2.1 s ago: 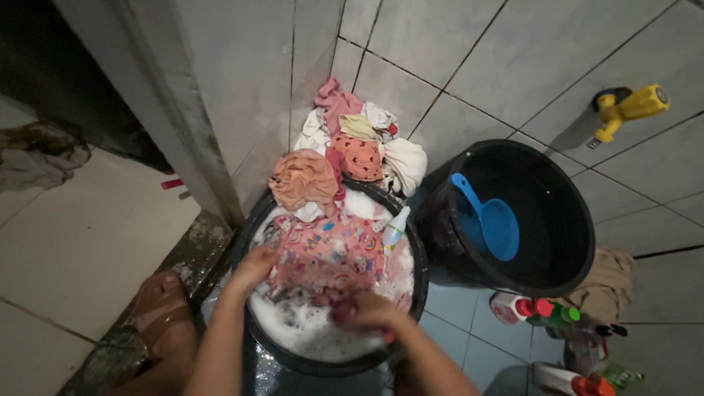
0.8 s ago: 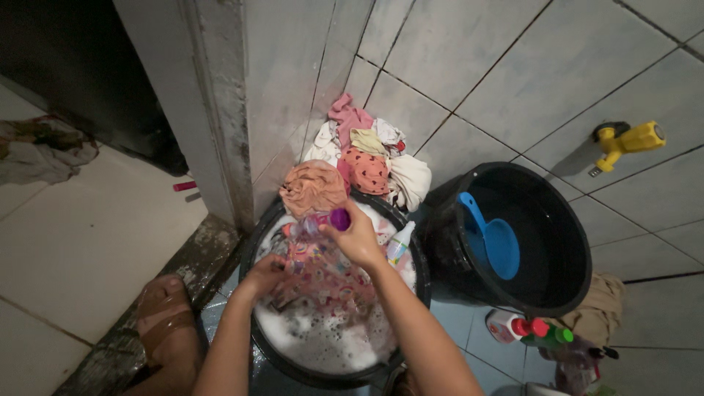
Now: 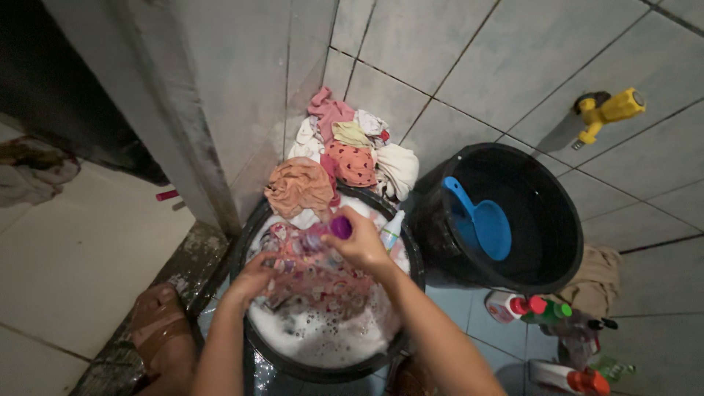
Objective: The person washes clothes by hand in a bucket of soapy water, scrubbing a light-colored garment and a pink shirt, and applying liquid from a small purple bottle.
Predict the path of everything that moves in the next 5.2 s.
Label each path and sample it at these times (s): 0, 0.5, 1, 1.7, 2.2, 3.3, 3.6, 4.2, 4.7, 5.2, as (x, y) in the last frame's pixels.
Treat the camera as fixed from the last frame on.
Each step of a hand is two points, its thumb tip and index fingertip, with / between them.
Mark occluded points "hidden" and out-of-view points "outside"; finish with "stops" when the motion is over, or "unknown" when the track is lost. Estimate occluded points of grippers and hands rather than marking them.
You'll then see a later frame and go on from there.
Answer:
pink cartoon-print garment: (317, 275) (321, 265) (325, 264) (332, 265) (343, 267) (387, 275) (369, 277) (384, 281) (359, 254) (390, 267)
small purple bottle: (328, 232) (373, 237) (401, 239) (410, 247) (361, 315) (388, 333) stops
left hand: (281, 270)/(281, 260) (287, 266)/(283, 264) (284, 260)/(286, 267) (284, 240)/(292, 237) (311, 225)/(318, 221) (389, 257)/(398, 273) (336, 245)/(350, 243) (383, 266)/(396, 271) (323, 222)/(334, 208) (388, 266)/(398, 277)
right hand: (324, 238)/(334, 224) (371, 240)/(383, 228) (399, 241)/(414, 233) (410, 251)/(420, 239) (379, 315)/(366, 293) (409, 206)/(391, 224) (391, 256)/(391, 247) (372, 220)/(378, 226) (391, 269)/(391, 272) (398, 196)/(395, 218)

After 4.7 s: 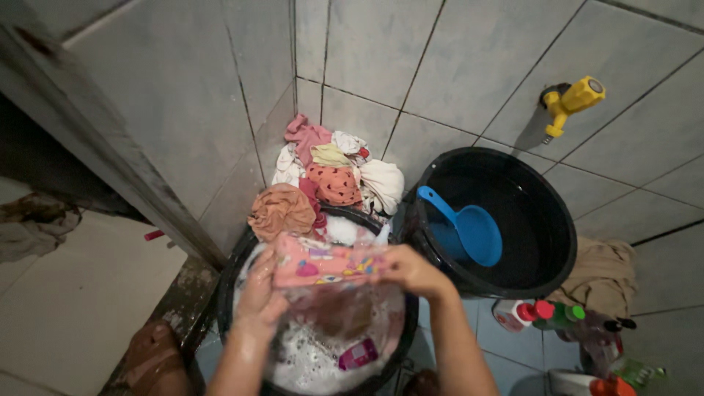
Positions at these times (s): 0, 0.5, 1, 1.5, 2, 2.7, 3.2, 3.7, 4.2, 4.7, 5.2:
pink cartoon-print garment: (328, 275) (358, 284) (333, 297) (354, 296) (330, 289) (357, 307) (327, 283) (351, 297) (350, 285) (334, 272) (349, 295)
left hand: (284, 247)/(297, 232) (352, 284)/(360, 294) (306, 252)/(315, 242) (341, 271)/(353, 285) (318, 271)/(324, 249) (342, 279)/(362, 283) (286, 251)/(298, 238) (343, 270)/(354, 282) (324, 294)/(328, 286) (281, 245)/(314, 246) (340, 271)/(363, 277)
right hand: (364, 287)/(365, 289) (363, 213)/(365, 234) (360, 306)/(345, 285) (334, 251)/(343, 255) (349, 282)/(348, 274) (364, 216)/(364, 233) (346, 280)/(348, 279) (339, 237)/(344, 237) (372, 243)/(354, 250) (355, 285)/(341, 269) (355, 229)/(360, 228)

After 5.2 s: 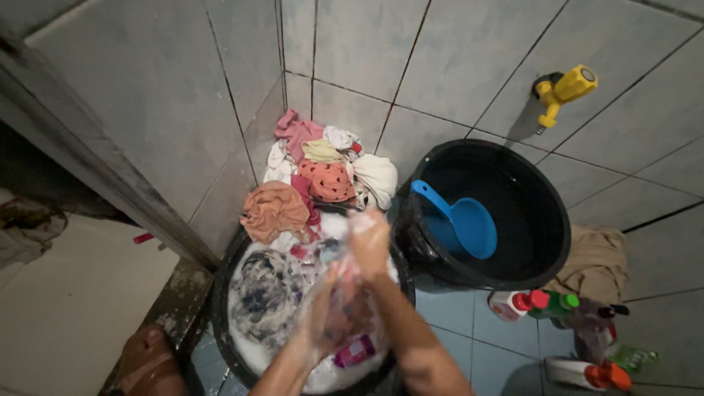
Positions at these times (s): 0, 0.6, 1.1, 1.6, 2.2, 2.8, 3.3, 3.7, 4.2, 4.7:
pink cartoon-print garment: (345, 295) (306, 290) (333, 305) (326, 286) (342, 280) (345, 306) (342, 288) (334, 281) (352, 292) (329, 295)
left hand: (336, 271)/(359, 276) (254, 257)/(273, 267) (322, 274)/(343, 282) (288, 265)/(295, 251) (301, 267)/(321, 260) (324, 267)/(347, 262) (317, 262)/(335, 254) (299, 258)/(312, 255) (334, 282)/(352, 283) (286, 285)/(305, 299)
right hand: (350, 227)/(355, 226) (361, 297)/(341, 283) (330, 257)/(329, 252) (354, 281)/(349, 283) (388, 249)/(385, 245) (308, 291)/(313, 289) (372, 237)/(374, 237) (329, 298)/(327, 293) (399, 212)/(394, 218) (379, 285)/(373, 276)

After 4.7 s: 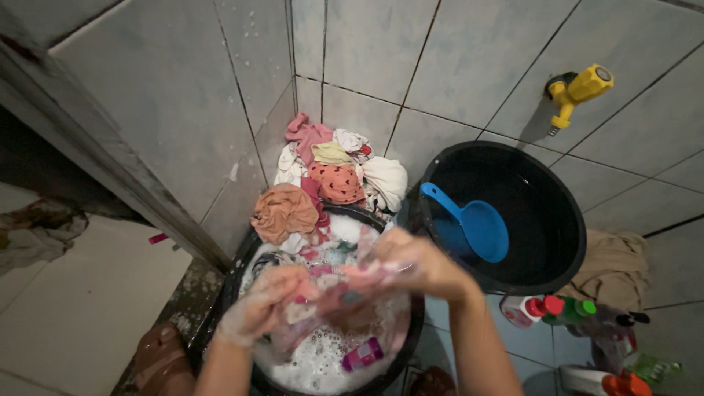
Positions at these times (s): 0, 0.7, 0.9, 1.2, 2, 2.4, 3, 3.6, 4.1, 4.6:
pink cartoon-print garment: (336, 295) (355, 292) (345, 288) (337, 269) (354, 255) (351, 281) (340, 313) (334, 320) stops
white squeeze bottle: (383, 240) (383, 240) (383, 240) (383, 240) (383, 240) (383, 240) (374, 241) (333, 284) (325, 293) (323, 306)
left hand: (294, 284)/(312, 299) (332, 272)/(368, 272) (311, 255)/(347, 247) (309, 259)/(330, 245) (306, 276)/(311, 252) (313, 299)/(310, 274) (312, 349)/(306, 331) (299, 324)/(294, 327) (295, 327)/(290, 331) (294, 328)/(292, 331)
right hand: (385, 287)/(380, 277) (361, 221)/(365, 230) (388, 246)/(385, 264) (363, 288)/(351, 266) (450, 256)/(430, 219) (410, 289)/(399, 253) (372, 256)/(383, 256) (363, 294)/(360, 273) (356, 302)/(347, 280) (357, 301)/(351, 289)

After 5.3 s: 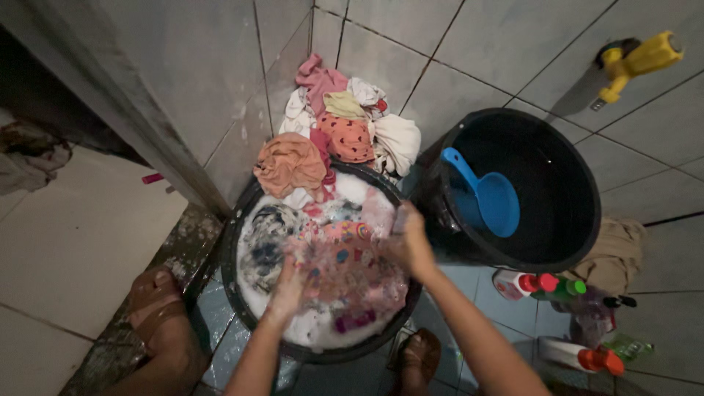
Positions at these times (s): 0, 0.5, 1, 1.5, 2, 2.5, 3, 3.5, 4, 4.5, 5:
pink cartoon-print garment: (345, 267) (333, 246) (365, 260) (352, 254) (359, 239) (362, 262) (328, 239) (369, 260) (341, 244) (366, 266) (331, 249)
left hand: (306, 260)/(309, 252) (304, 205)/(319, 211) (343, 241)/(351, 239) (327, 248)/(336, 246) (327, 216)/(343, 203) (351, 244)/(368, 236) (303, 201)/(331, 214) (345, 233)/(364, 230) (330, 210)/(346, 218) (338, 229)/(366, 226) (301, 220)/(332, 217)
right hand: (375, 245)/(389, 213) (338, 246)/(329, 232) (303, 222)/(313, 212) (373, 239)/(364, 234) (374, 248)/(372, 238) (386, 179)/(384, 198) (362, 252)/(344, 233) (331, 222)/(336, 212) (371, 273)/(360, 248) (319, 225)/(330, 228) (368, 229)/(366, 211)

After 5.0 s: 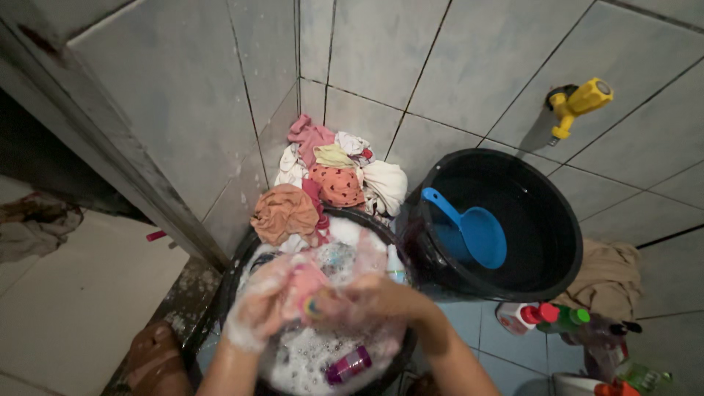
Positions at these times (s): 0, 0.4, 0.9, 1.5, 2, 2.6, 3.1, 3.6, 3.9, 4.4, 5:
pink cartoon-print garment: (317, 295) (314, 306) (354, 297) (372, 296) (352, 285) (321, 304) (360, 294) (330, 289) (329, 307) (336, 264) (324, 284)
left hand: (286, 269)/(314, 264) (326, 283)/(347, 275) (318, 281)/(341, 275) (320, 277)/(350, 282) (319, 269)/(343, 269) (301, 278)/(320, 282) (333, 279)/(349, 278) (283, 254)/(312, 259) (329, 263)/(337, 286) (315, 275)/(323, 276) (283, 244)/(317, 240)
right hand: (354, 274)/(350, 257) (285, 329)/(298, 308) (368, 228)/(363, 248) (300, 318)/(300, 305) (374, 244)/(367, 250) (345, 306)/(341, 298) (312, 258)/(323, 267) (380, 263)/(364, 274) (343, 296)/(316, 298) (356, 274)/(359, 208) (377, 277)/(361, 268)

